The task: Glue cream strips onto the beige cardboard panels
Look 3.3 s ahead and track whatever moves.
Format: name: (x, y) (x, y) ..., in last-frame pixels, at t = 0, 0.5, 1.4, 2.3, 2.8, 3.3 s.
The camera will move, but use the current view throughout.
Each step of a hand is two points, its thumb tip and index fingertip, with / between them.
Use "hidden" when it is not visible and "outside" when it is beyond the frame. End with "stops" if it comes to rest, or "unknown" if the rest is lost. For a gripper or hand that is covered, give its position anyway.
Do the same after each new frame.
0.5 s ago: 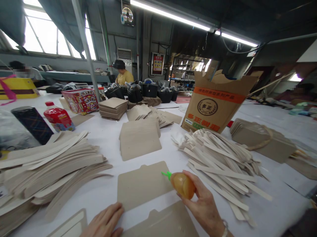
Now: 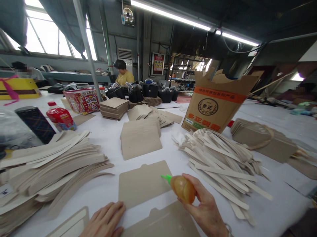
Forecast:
amber glue bottle with green nozzle: (182, 188) (184, 184) (148, 191) (175, 171) (178, 171) (169, 175)
right hand: (183, 196)/(183, 177) (183, 190)/(187, 172) (142, 202)/(143, 180) (172, 175)/(179, 165) (173, 174)/(183, 164) (162, 179)/(172, 168)

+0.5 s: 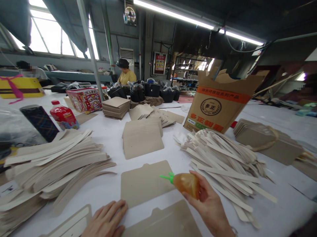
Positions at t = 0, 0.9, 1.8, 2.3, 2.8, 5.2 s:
amber glue bottle with green nozzle: (186, 184) (150, 191) (177, 172) (180, 171) (171, 175) (186, 156)
right hand: (186, 191)/(190, 172) (145, 202)/(145, 179) (175, 175)/(182, 165) (176, 175)/(186, 165) (164, 179)/(174, 168) unknown

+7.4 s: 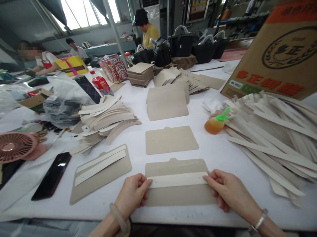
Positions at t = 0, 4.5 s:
right hand: (204, 175)/(213, 187) (214, 172)/(216, 173)

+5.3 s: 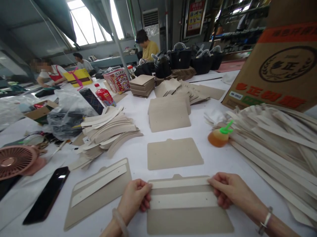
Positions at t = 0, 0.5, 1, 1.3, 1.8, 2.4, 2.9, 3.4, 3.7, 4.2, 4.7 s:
narrow cream strip: (179, 182) (170, 185) (170, 183) (176, 181) (177, 179) (179, 178) stops
right hand: (205, 179)/(215, 189) (210, 180)/(214, 184) (211, 182)/(214, 185) (209, 181)/(214, 189) (213, 183)/(195, 169) (225, 190)/(211, 181) unknown

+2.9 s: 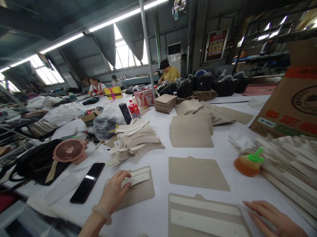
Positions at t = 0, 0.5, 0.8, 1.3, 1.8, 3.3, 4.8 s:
wide cream strip: (131, 181) (131, 181) (129, 183) (131, 184) (132, 186) (131, 192) (138, 184)
left hand: (129, 182)/(130, 178) (113, 190)/(117, 184) (107, 192)/(111, 186) (104, 193)/(109, 188) (103, 194)/(108, 188) (124, 205)/(127, 183) (122, 210)/(123, 185)

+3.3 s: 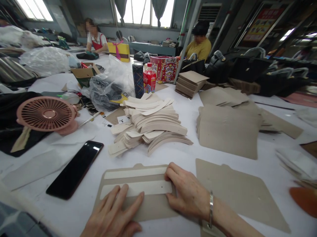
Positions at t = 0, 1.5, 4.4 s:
wide cream strip: (136, 189) (145, 178) (145, 178)
left hand: (134, 224)/(143, 196) outside/(138, 199) (244, 234)/(244, 216)
right hand: (173, 195)/(168, 185) (171, 203)/(155, 192) outside

